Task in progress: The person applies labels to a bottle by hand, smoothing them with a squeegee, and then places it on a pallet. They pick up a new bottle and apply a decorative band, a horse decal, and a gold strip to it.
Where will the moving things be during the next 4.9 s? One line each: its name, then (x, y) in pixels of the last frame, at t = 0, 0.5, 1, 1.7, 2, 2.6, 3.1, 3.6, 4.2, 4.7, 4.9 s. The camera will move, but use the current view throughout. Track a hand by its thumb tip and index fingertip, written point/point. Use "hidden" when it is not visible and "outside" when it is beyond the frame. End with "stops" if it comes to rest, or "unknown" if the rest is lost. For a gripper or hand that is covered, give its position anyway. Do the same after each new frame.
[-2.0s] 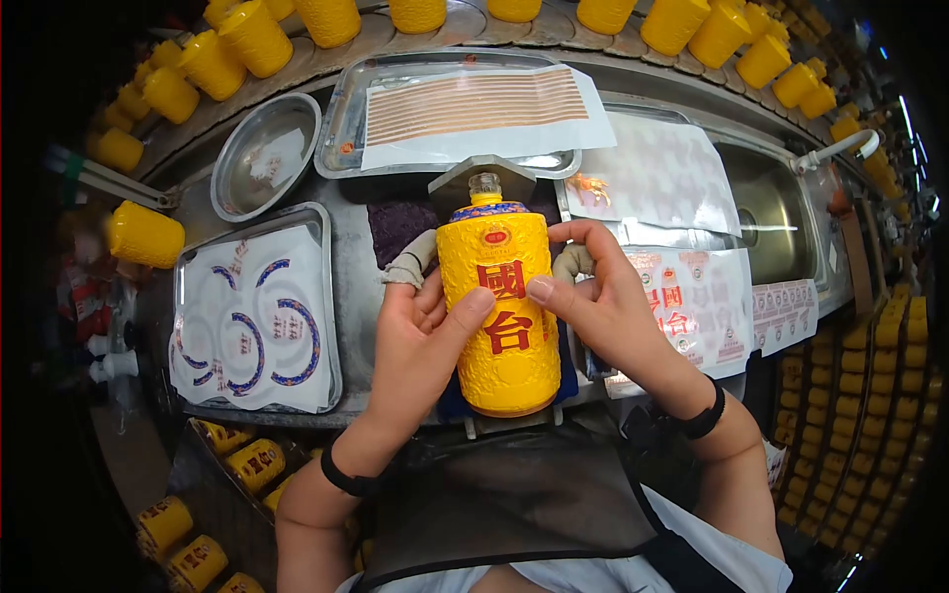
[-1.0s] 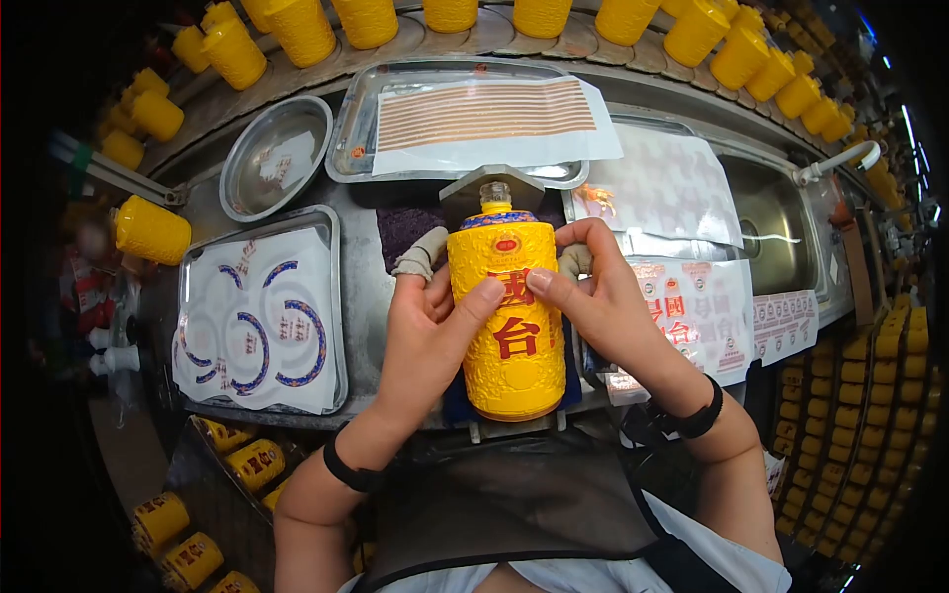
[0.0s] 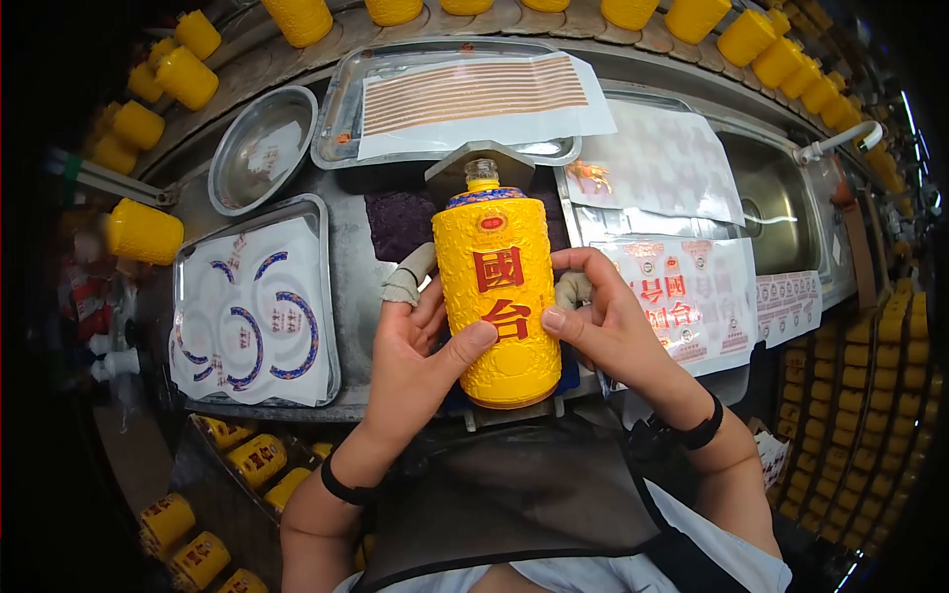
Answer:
blue squeegee: hidden hidden hidden (621, 269) (553, 316) (561, 158) (558, 214) (498, 322) (597, 287) (591, 310) (590, 306)
right hand: (541, 310)/(548, 264) (539, 300)/(548, 265) (520, 324)/(548, 265) (619, 228)/(607, 227) (551, 320)/(550, 276) (549, 182)/(558, 155) (550, 227)/(548, 200) (523, 367)/(502, 350) (585, 289)/(606, 271) (597, 282)/(602, 273) (558, 281)/(570, 285)

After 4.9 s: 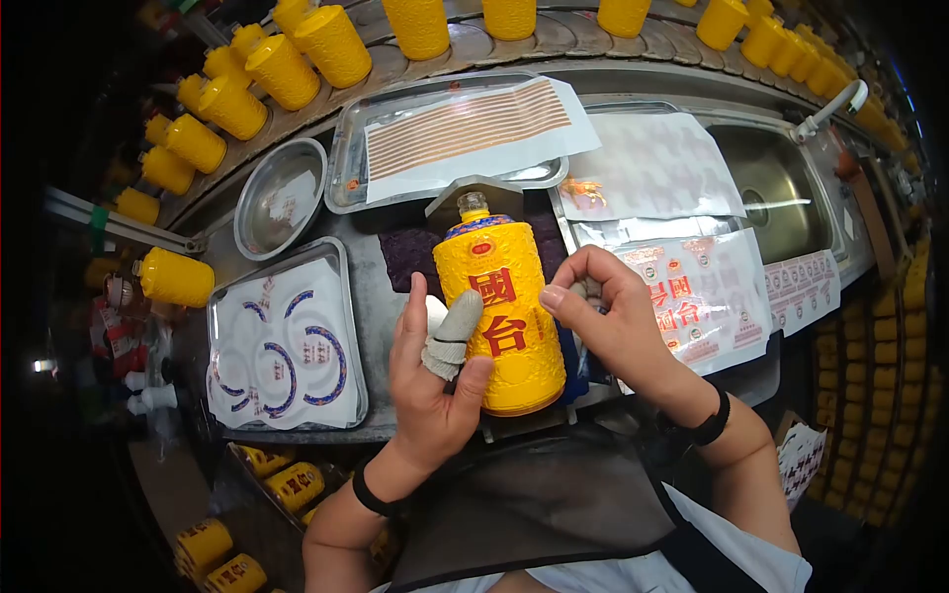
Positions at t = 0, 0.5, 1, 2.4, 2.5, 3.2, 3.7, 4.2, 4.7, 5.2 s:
blue squeegee: (578, 314) hidden hidden hidden hidden (585, 297) (560, 291) (530, 278) (473, 345) (521, 325)
left hand: (486, 356)/(464, 303) (467, 278)/(436, 230) (470, 275)/(441, 233) (498, 347)/(499, 300) (480, 337)/(479, 290) (511, 353)/(509, 306) (482, 341)/(458, 285) (472, 341)/(449, 287) (452, 346)/(431, 293) (474, 343)/(469, 292)
right hand: (544, 294)/(560, 297) (508, 273)/(546, 263) (504, 272)/(546, 261) (522, 278)/(539, 264) (514, 281)/(540, 264) (556, 248)/(559, 241) (548, 283)/(564, 259) (531, 290)/(521, 267) (505, 365)/(478, 358) (544, 331)/(522, 319)

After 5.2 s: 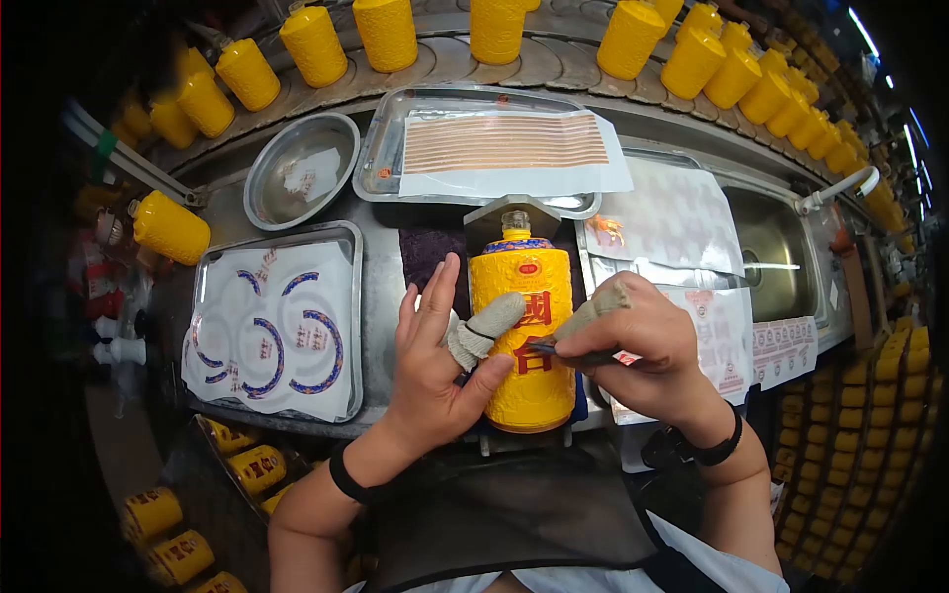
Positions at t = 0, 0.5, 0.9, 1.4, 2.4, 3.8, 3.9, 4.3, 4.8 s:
blue squeegee: (564, 348) (562, 331) (567, 332) (614, 317) (522, 319) (612, 337) (614, 339) (609, 350) (596, 351)
left hand: (506, 358)/(507, 308) (525, 298)/(528, 256) (519, 319)/(523, 274) (506, 348)/(517, 307) (457, 351)/(458, 303) (525, 367)/(482, 292) (531, 374)/(506, 303) (550, 383)/(561, 347) (511, 419)/(522, 374)
right hand: (580, 357)/(572, 343) (583, 356)/(575, 342) (582, 351)/(577, 339) (595, 329)/(607, 310) (538, 354)/(524, 352) (604, 327)/(613, 316) (610, 323)/(617, 312) (614, 334)/(611, 318) (594, 350)/(600, 321)

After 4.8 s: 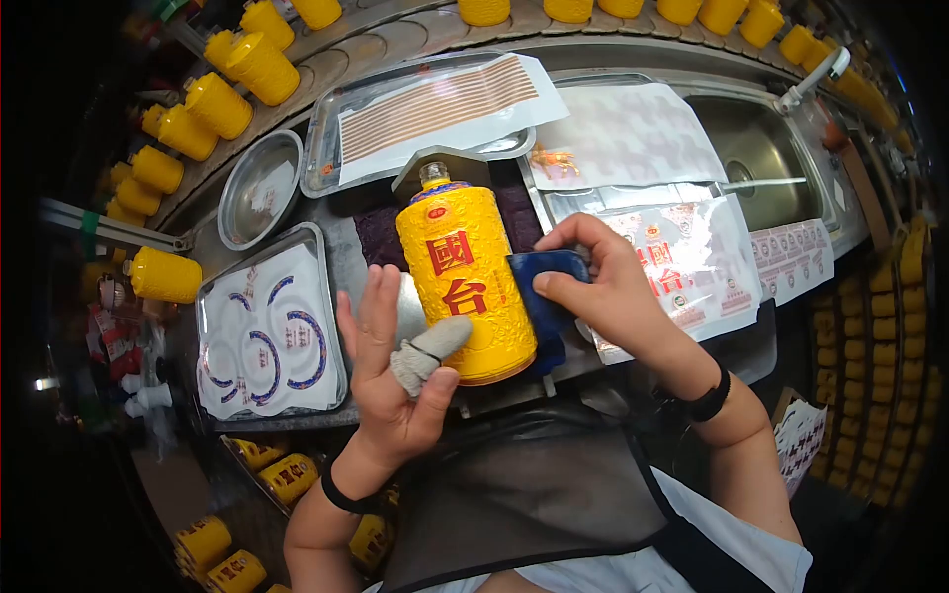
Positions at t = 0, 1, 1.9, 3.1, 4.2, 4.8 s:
blue squeegee: (546, 285) (721, 260) (790, 304) (776, 309) hidden hidden
small round emblem decal with text: hidden hidden hidden hidden (560, 334) (478, 334)
left hand: (449, 369)/(455, 320) (422, 345)/(388, 286) (402, 336)/(385, 289) (406, 340)/(387, 292) (431, 348)/(399, 284) (469, 354)/(413, 279)
right hand: (542, 284)/(544, 252) (700, 219)/(707, 211) (793, 263)/(797, 266) (784, 258)/(787, 268) (593, 323)/(601, 308) (506, 307)/(518, 295)

